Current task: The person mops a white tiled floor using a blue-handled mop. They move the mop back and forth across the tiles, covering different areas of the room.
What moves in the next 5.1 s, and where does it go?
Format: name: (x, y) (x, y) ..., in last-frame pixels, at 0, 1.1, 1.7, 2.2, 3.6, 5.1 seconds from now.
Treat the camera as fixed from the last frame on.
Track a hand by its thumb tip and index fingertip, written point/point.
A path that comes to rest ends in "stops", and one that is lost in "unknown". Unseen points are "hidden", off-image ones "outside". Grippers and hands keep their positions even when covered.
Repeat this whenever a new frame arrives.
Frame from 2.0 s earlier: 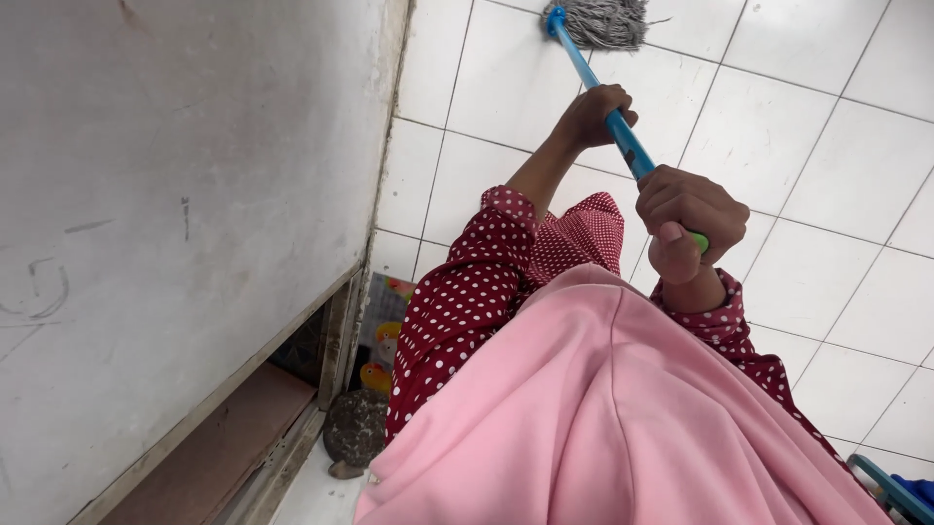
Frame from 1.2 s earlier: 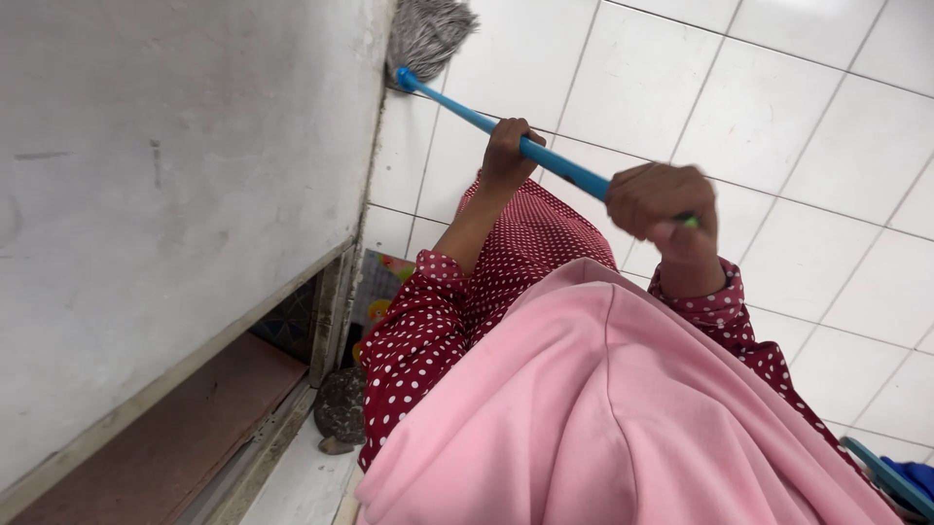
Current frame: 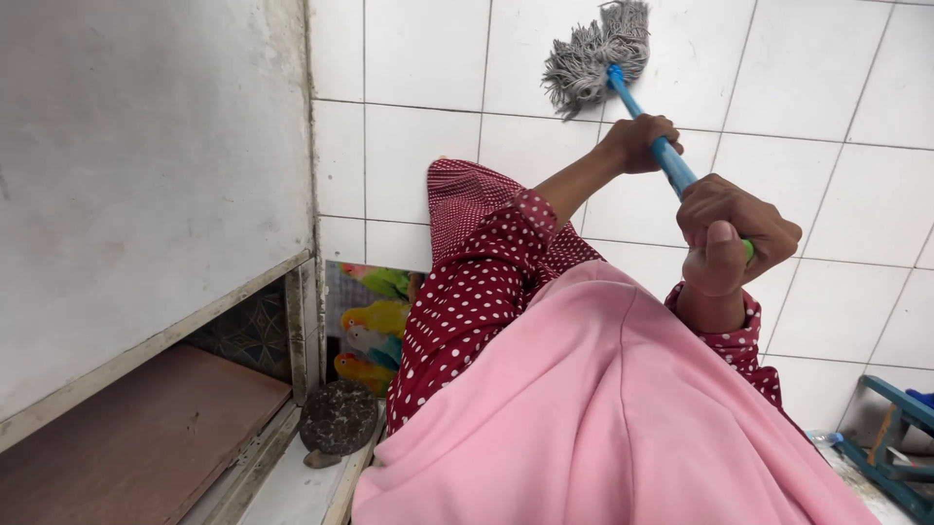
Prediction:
blue-handled string mop: (636, 111) (373, 77) (669, 118) (741, 57) outside outside
left hand: (675, 152)/(661, 156) (443, 110)/(432, 115) (695, 165)/(692, 169) (736, 118)/(719, 123) (739, 52)/(731, 57) (894, 112)/(874, 113)
right hand: (720, 216)/(703, 243) (491, 101)/(500, 142) (895, 256)/outside (841, 217)/(877, 240) (824, 110)/(800, 135) outside

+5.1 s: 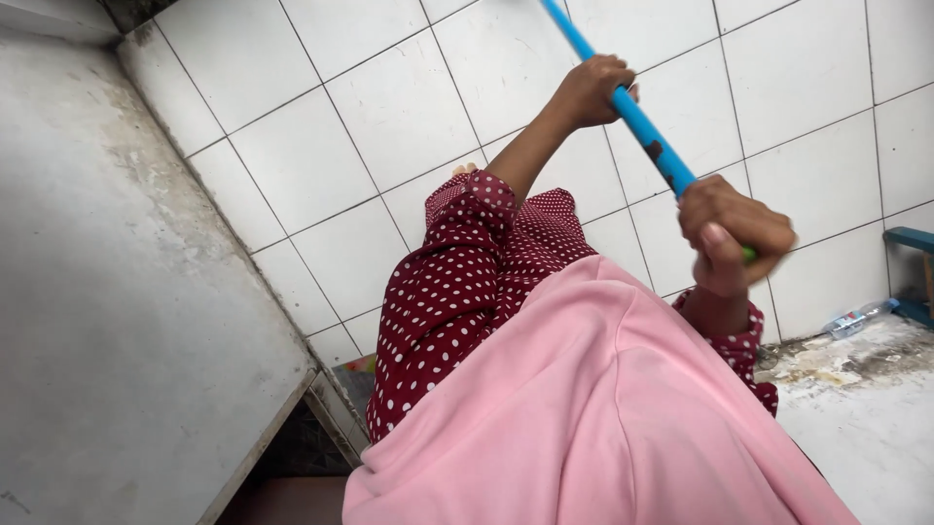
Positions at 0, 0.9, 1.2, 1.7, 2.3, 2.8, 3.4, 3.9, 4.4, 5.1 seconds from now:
blue-handled string mop: (585, 51) (577, 161) (669, 115) (711, 138) (421, 249) (309, 187) (198, 73) (225, 211) (139, 223) (30, 204)
left hand: (635, 88)/(620, 97) (615, 162)/(611, 165) (703, 140)/(692, 146) (723, 171)/(714, 173) (507, 217)/(498, 222) (407, 153)/(400, 161) (308, 52)/(314, 54) (344, 158)/(332, 174) (256, 163)/(263, 174) (154, 141)/(167, 156)
right hand: (707, 222)/(717, 250) (831, 228)/(824, 254) (892, 257)/(881, 287) (777, 269)/(749, 296) (458, 386)/(481, 390) (407, 235)/(422, 242) (349, 172)/(364, 191) (274, 259)/(302, 256) (66, 297)/(117, 281) (81, 409)/(155, 369)

